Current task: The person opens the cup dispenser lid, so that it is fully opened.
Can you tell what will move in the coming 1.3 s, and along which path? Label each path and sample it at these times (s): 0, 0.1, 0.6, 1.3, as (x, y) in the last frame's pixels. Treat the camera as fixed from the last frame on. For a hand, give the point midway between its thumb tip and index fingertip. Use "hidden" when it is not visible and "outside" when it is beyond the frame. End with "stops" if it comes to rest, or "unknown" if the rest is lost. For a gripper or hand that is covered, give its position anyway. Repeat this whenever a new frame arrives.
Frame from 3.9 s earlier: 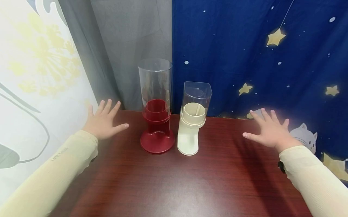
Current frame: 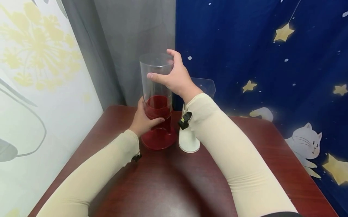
tall round clear plastic cover: hidden (157, 85) (157, 85) (159, 75)

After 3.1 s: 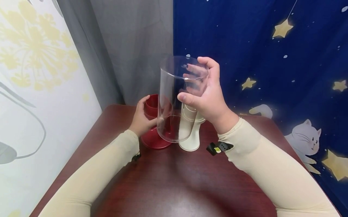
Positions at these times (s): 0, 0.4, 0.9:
tall round clear plastic cover: (180, 99) (186, 108) (197, 119)
right hand: (188, 74) (194, 86) (205, 101)

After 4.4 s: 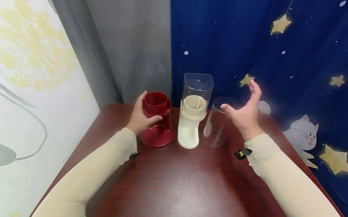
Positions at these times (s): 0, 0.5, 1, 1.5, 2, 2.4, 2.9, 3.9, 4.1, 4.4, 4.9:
short D-shaped clear plastic cover: (196, 94) (196, 94) (196, 94) (196, 94) (198, 95) (197, 95) (197, 95) (197, 94) (197, 94) (201, 82) (207, 80)
left hand: (150, 104) (161, 95) (178, 99) (185, 104) (187, 107) (187, 105) (187, 105) (187, 105) (188, 106) (188, 105) (191, 107)
right hand: (236, 93) (226, 77) (209, 73) (197, 78) (195, 86) (194, 85) (195, 86) (196, 85) (197, 84) (204, 69) (210, 65)

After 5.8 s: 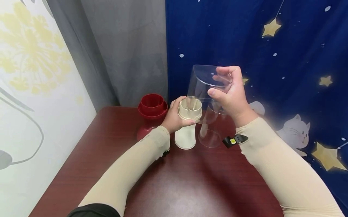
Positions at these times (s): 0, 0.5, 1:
short D-shaped clear plastic cover: hidden (215, 103) (224, 115)

